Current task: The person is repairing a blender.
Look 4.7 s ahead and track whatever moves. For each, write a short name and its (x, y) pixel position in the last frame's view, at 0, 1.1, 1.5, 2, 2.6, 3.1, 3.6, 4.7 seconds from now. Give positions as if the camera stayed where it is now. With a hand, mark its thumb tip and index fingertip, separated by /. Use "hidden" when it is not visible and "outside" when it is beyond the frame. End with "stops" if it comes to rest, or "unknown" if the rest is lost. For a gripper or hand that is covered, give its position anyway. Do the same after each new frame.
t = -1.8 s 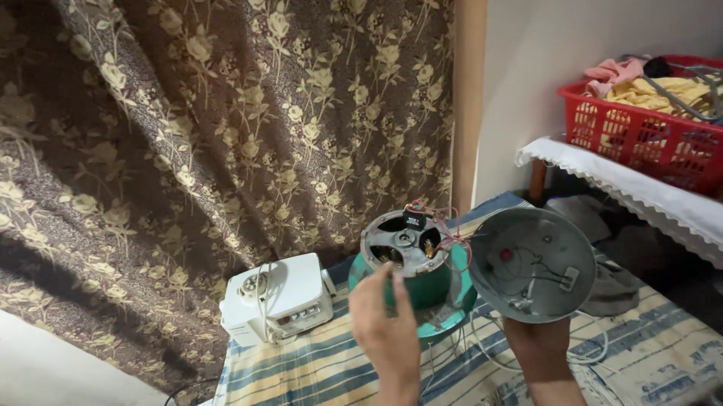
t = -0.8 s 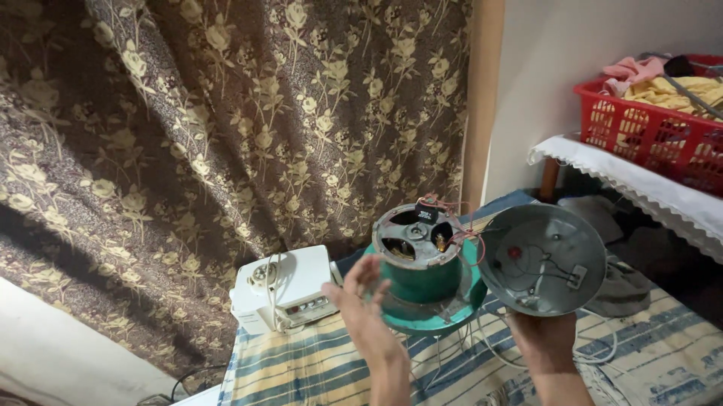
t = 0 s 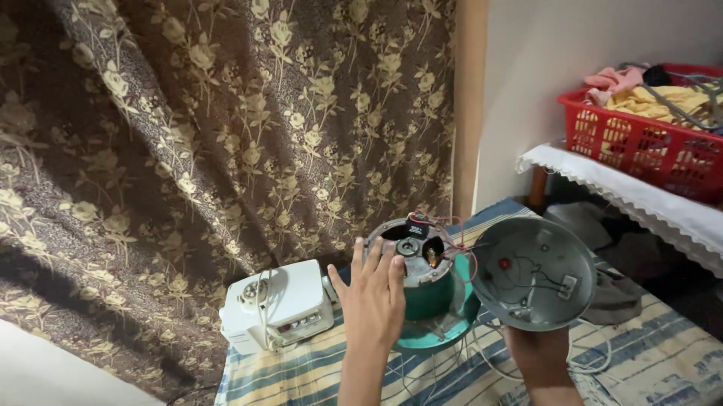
grey metal blender housing cover: (533, 274) (542, 277) (539, 276) (545, 269) (545, 270) (542, 265) (545, 269) (519, 253)
left hand: (398, 258)/(390, 243) (382, 310)/(368, 298) (437, 316)/(419, 296) (414, 255)/(396, 230) (428, 237)/(409, 220) (427, 236)/(407, 216) (424, 238)/(410, 214) (435, 233)/(417, 211)
right hand: (539, 293)/(528, 268) (563, 291)/(544, 267) (516, 312)/(523, 284) (522, 316)/(539, 274) (572, 302)/(551, 275) (571, 297)/(547, 270) (579, 296)/(556, 270) (544, 279)/(532, 261)

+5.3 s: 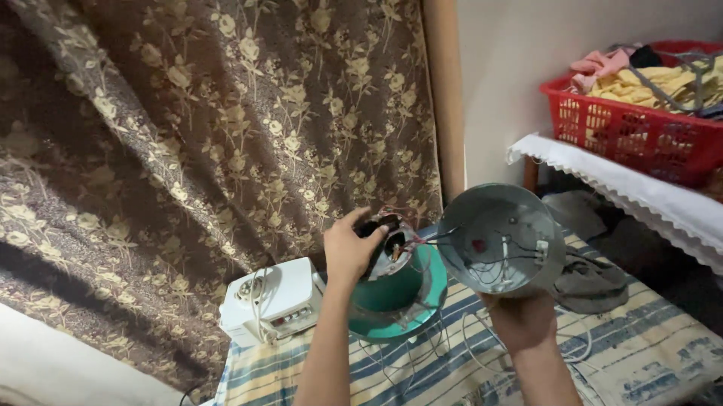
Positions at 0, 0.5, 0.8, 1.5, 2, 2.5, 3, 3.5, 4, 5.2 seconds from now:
grey metal blender housing cover: (500, 240) (510, 254) (505, 259) (504, 259) (498, 259) (491, 265) (495, 265) (488, 267) (487, 273) (495, 270)
left hand: (383, 230)/(374, 219) (374, 231)/(373, 218) (361, 236)/(366, 220) (359, 238)/(358, 224) (455, 288)/(465, 278) (459, 284)/(462, 287) (421, 299)/(417, 287) (435, 299)/(421, 274) (432, 302)/(425, 293) (424, 301)/(428, 283)
right hand: (532, 260)/(508, 237) (545, 276)/(520, 255) (543, 277)/(521, 252) (545, 277)/(515, 254) (545, 277)/(521, 261) (543, 286)/(532, 273) (544, 282)/(521, 262) (540, 289)/(519, 265) (540, 293)/(522, 271) (545, 286)/(523, 265)

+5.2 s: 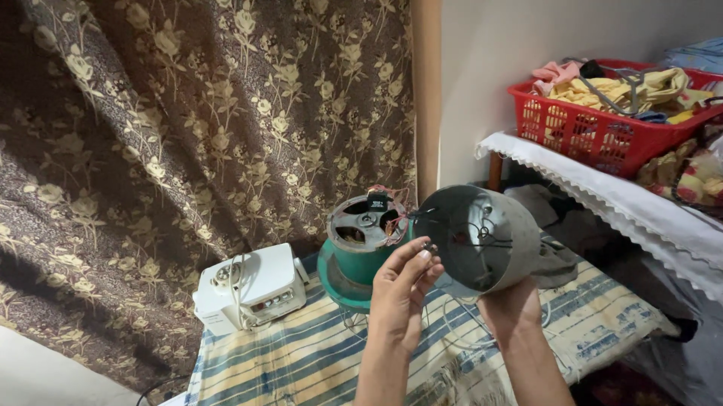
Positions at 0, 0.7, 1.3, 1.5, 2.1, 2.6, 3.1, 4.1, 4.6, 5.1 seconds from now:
left hand: (423, 254)/(425, 242) (440, 253)/(438, 240) (438, 241)/(445, 236) (434, 237)/(440, 237) (439, 248)/(438, 240) (439, 249)/(444, 233) (435, 243)/(440, 244) (446, 243)/(442, 233) (441, 244)/(442, 241) (415, 240)/(409, 238)

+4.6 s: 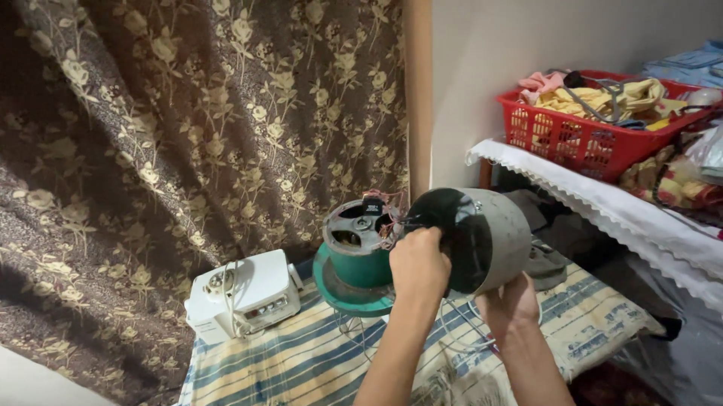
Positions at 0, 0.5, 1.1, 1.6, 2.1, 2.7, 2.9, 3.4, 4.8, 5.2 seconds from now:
grey metal blender housing cover: (469, 240) (476, 240) (469, 253) (466, 253) (467, 252) (467, 251) (467, 255) (466, 266) (463, 266) (461, 273)
left hand: (437, 246)/(438, 244) (411, 241)/(406, 240) (429, 268)/(422, 269) (440, 267)/(421, 256) (440, 265)/(423, 251) (441, 264)/(425, 252) (439, 264)/(423, 255) (435, 263)/(426, 259) (454, 277)/(430, 283) (438, 279)/(431, 287)
right hand: (511, 258)/(500, 242) (500, 260)/(486, 242) (480, 275)/(465, 259) (481, 275)/(467, 260) (480, 269)/(463, 260) (471, 274)/(461, 268) (459, 298)/(456, 284) (493, 285)/(480, 281) (501, 284)/(489, 278) (507, 288)/(496, 294)

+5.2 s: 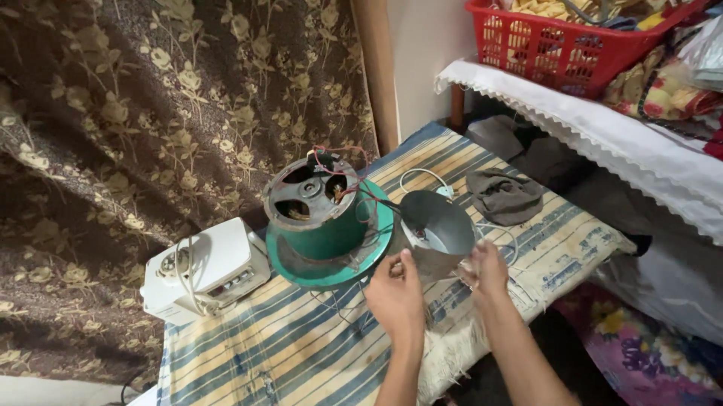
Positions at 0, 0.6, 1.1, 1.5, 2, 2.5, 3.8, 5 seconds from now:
grey metal blender housing cover: (436, 235) (430, 249) (418, 226) (411, 236) (438, 230) (440, 226) (420, 208) (420, 211)
left hand: (408, 252)/(402, 259) (410, 252)/(396, 261) (406, 251)/(385, 251) (393, 261)/(384, 259) (413, 254)/(405, 248) (421, 256)/(413, 251) (399, 238)/(414, 243) (400, 244)/(419, 245)
right hand: (488, 241)/(477, 247) (526, 201)/(530, 155) (714, 237)/outside unknown

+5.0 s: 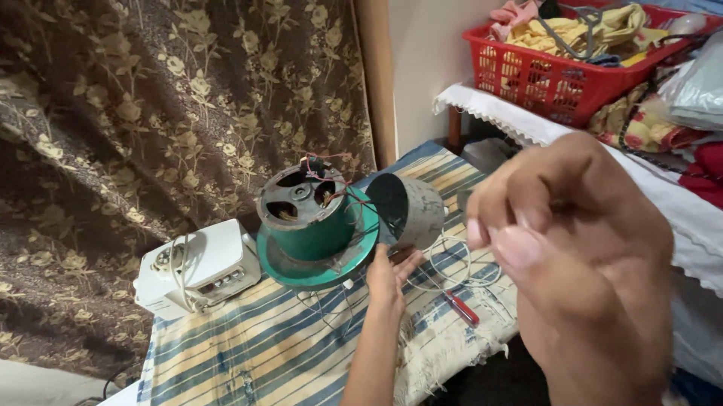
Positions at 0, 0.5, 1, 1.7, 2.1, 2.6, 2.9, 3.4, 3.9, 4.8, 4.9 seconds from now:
grey metal blender housing cover: (406, 212) (407, 214) (406, 211) (408, 214) (411, 211) (415, 230) (413, 237) (415, 243) (425, 239) stops
left hand: (384, 241)/(403, 244) (384, 241)/(402, 243) (381, 242)/(399, 244) (381, 243)/(400, 246) (384, 241)/(400, 244) (387, 237)/(398, 245) (385, 242)/(397, 249) (380, 257)/(385, 259) (336, 320)/(344, 319) (325, 307)/(332, 306) (315, 305)/(321, 305)
right hand: (513, 236)/(529, 234) (481, 148)/(486, 151) (473, 226)/(503, 194) (487, 247)/(545, 177) (436, 162)/(458, 147) (396, 211)/(413, 187) (397, 213)/(410, 191) (402, 216)/(407, 200) (413, 273)/(411, 260) (481, 209)/(494, 186) (474, 215)/(487, 186)

